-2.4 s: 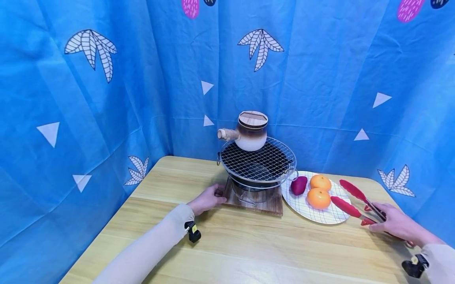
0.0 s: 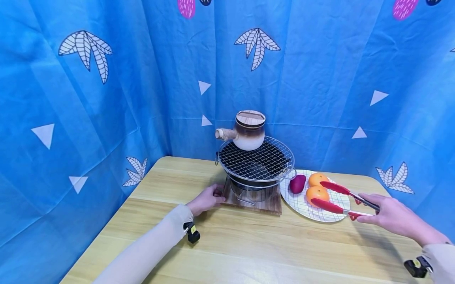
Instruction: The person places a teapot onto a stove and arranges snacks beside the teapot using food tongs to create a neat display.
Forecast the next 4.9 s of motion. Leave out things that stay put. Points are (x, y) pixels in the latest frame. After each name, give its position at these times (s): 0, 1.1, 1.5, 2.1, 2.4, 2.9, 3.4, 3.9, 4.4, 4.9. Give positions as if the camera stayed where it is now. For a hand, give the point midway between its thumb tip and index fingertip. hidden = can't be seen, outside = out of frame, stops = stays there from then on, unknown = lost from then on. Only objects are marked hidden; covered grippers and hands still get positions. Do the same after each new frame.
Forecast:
red-tipped metal tongs: (348, 203) (346, 202) (347, 203) (349, 198) (351, 193) (352, 183) (351, 171) (350, 162) (346, 155) (336, 146)
orange tangerine: (317, 196) (317, 197) (319, 197) (319, 192) (320, 187) (320, 179) (319, 168) (317, 159) (313, 152) (304, 144)
right hand: (356, 208) (353, 208) (354, 208) (357, 203) (359, 198) (360, 188) (359, 177) (358, 167) (354, 158) (343, 149)

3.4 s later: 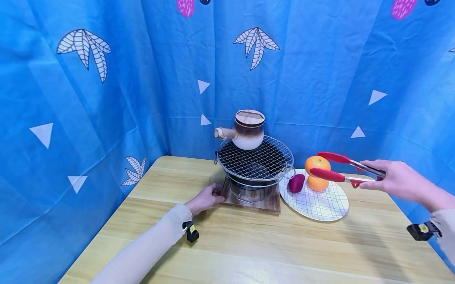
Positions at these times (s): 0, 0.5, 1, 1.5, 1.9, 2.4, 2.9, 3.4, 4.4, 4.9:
red-tipped metal tongs: (350, 170) (349, 161) (345, 154) (335, 145) (326, 144) (316, 142) (309, 141) (306, 142) (302, 141) (302, 141)
orange tangerine: (318, 167) (316, 158) (312, 151) (303, 144) (296, 143) (287, 143) (281, 142) (279, 142) stops
right hand: (357, 177) (357, 166) (352, 157) (341, 148) (333, 146) (322, 145) (314, 144) (311, 143) (307, 143) (306, 144)

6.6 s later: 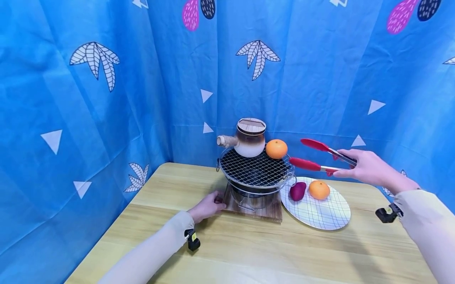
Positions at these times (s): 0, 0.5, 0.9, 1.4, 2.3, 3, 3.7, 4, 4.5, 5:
red-tipped metal tongs: (327, 159) (337, 168) (341, 174) (343, 179) (345, 187) (344, 190) (344, 194) stops
right hand: (333, 164) (345, 173) (349, 179) (351, 184) (352, 192) (349, 195) (350, 199) stops

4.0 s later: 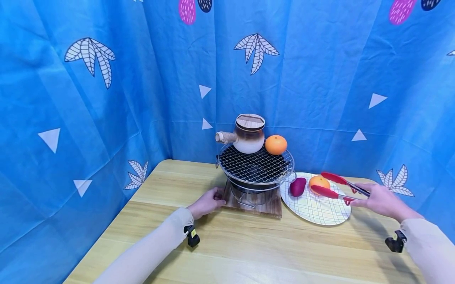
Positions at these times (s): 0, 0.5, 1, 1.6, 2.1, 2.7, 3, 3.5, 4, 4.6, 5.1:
red-tipped metal tongs: (344, 190) (344, 190) (344, 191) (346, 190) (347, 187) (350, 183) (351, 180) (351, 175) (352, 171) (350, 166) (347, 162)
orange tangerine: (319, 185) (319, 185) (320, 186) (321, 185) (321, 182) (322, 176) (322, 174) (321, 170) (321, 166) (318, 161) (315, 157)
right hand: (350, 195) (350, 195) (351, 195) (352, 195) (353, 191) (357, 187) (357, 184) (358, 180) (359, 176) (357, 171) (355, 166)

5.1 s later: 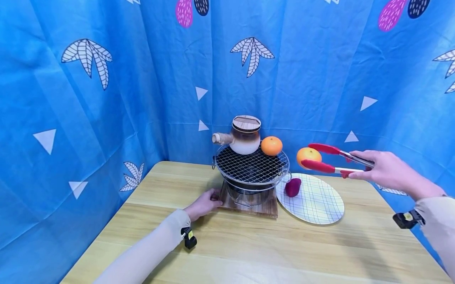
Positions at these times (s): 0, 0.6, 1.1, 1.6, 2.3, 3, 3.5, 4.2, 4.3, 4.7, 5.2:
red-tipped metal tongs: (340, 162) (332, 157) (322, 156) (313, 156) (304, 156) (300, 156) (299, 156) (306, 158) (309, 159) (321, 165) (332, 175)
orange tangerine: (309, 158) (301, 154) (291, 154) (283, 156) (275, 157) (271, 157) stops
right hand: (348, 166) (339, 161) (329, 160) (319, 160) (310, 158) (306, 158) (304, 158) (312, 162) (315, 163) (327, 169) (338, 180)

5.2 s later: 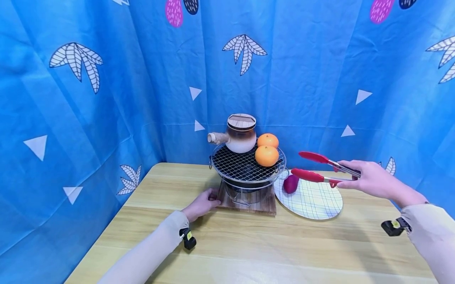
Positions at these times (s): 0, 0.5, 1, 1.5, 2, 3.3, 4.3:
red-tipped metal tongs: (329, 170) (329, 178) (328, 184) (322, 187) (320, 190) (315, 190) (316, 189)
right hand: (335, 175) (335, 182) (331, 188) (327, 191) (326, 193) (321, 194) (321, 194)

